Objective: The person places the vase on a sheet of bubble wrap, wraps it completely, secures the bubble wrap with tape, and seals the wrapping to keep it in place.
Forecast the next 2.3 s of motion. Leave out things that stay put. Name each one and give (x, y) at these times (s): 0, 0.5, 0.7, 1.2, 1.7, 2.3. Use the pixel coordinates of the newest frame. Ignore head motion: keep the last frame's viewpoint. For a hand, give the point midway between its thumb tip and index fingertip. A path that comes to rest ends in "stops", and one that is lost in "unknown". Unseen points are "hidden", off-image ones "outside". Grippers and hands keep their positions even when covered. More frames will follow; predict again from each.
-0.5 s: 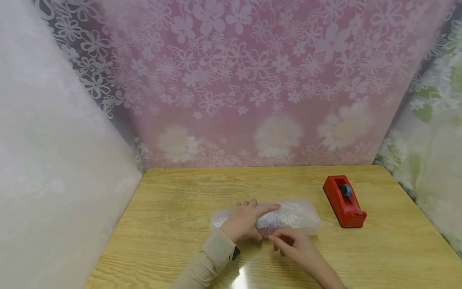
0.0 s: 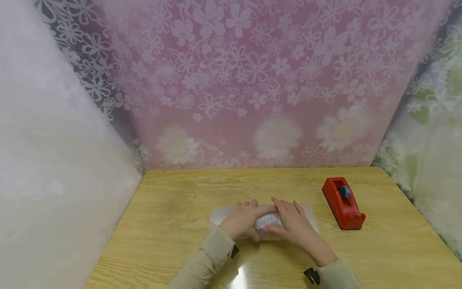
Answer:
vase wrapped in bubble wrap: (266, 222) (265, 222) (264, 219) (263, 210) stops
left hand: (275, 223) (273, 222) (269, 217) (260, 210) (257, 208) (253, 210)
right hand: (272, 212) (276, 218) (278, 217) (279, 209) (278, 204) (282, 206)

